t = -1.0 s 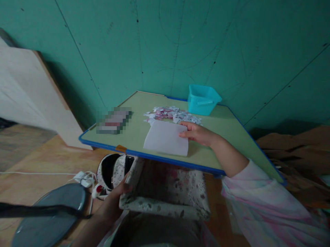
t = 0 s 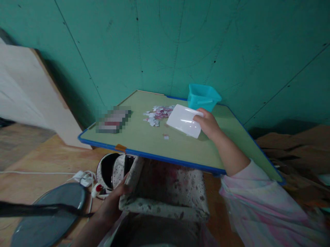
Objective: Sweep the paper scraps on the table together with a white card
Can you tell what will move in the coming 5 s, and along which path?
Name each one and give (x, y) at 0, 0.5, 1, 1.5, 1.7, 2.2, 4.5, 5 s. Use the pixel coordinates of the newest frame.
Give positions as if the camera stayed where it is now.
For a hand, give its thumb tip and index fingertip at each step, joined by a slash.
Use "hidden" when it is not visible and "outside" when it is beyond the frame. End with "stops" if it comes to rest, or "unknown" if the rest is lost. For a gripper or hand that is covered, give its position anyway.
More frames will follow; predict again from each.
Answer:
white card: (185, 121) (185, 126) (190, 132) (181, 126) (172, 135) (166, 138) (177, 115) (173, 119)
floral fabric basket: (165, 189) (165, 190) (164, 189) (164, 189) (162, 187) (156, 183) (164, 188) (164, 188)
right hand: (194, 117)/(194, 116) (194, 121)/(193, 118) (197, 124)/(193, 120) (189, 123)/(188, 119) (181, 131)/(179, 125) (176, 136)/(174, 130) (187, 114)/(184, 112) (184, 117)/(182, 116)

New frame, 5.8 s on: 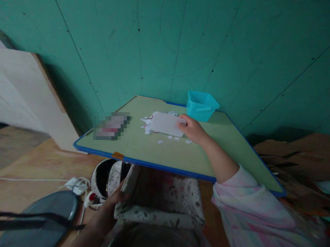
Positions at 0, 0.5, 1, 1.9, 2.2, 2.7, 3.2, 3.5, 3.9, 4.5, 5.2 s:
white card: (168, 124) (170, 127) (167, 127) (166, 128) (168, 129) (167, 131) (168, 131) (166, 133) (177, 129) (182, 131) (171, 131)
pile of paper scraps: (154, 122) (158, 121) (161, 118) (160, 119) (159, 117) (158, 118) (156, 118) (157, 119) (151, 122) stops
right hand: (179, 124)/(176, 121) (180, 126)/(177, 124) (176, 126)/(172, 123) (176, 127)/(172, 125) (178, 126)/(175, 124) (176, 127)/(174, 125) (178, 127)/(176, 125) (176, 129)/(173, 128) (186, 122)/(185, 123) (192, 124)/(191, 123) (180, 127)/(180, 126)

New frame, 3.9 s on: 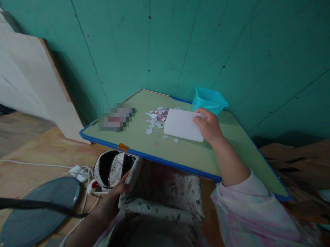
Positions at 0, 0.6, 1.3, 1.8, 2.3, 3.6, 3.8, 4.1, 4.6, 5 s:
white card: (184, 125) (189, 128) (177, 127) (174, 128) (158, 134) (176, 137) (169, 135) (181, 130) (188, 136) (189, 138)
right hand: (193, 118)/(192, 119) (199, 121)/(199, 120) (187, 124)/(186, 122) (184, 124)/(183, 120) (171, 133)/(164, 133) (190, 134)/(185, 129) (181, 134)/(177, 129) (194, 127)/(190, 123) (199, 131)/(195, 128) (200, 131)/(195, 128)

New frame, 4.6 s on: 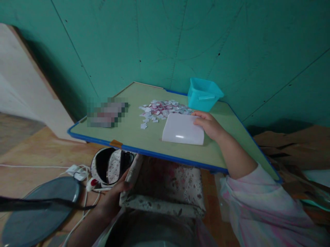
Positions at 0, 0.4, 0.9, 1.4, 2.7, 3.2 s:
white card: (184, 129) (184, 131) (190, 125) (194, 125) (190, 128) (187, 128)
right hand: (194, 122)/(190, 120) (195, 123)/(190, 120) (201, 119)/(198, 116) (203, 119)/(200, 117) (199, 122)/(195, 119) (198, 123)/(194, 119)

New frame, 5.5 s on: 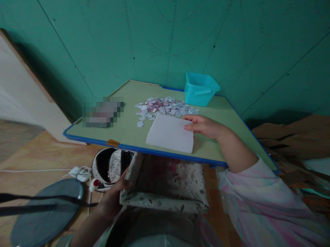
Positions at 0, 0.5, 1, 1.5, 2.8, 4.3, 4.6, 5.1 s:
white card: (171, 134) (170, 132) (168, 135) (166, 133) (188, 105) (175, 111) (180, 108) (176, 110)
pile of paper scraps: (165, 108) (165, 108) (165, 108) (165, 108) (161, 109) (152, 108) stops
right hand: (184, 129)/(178, 124) (181, 127)/(176, 124) (179, 130)/(174, 127) (180, 129)/(175, 125) (193, 98)/(194, 96) (182, 105)/(181, 102) (185, 103)/(185, 100) (182, 105)/(182, 102)

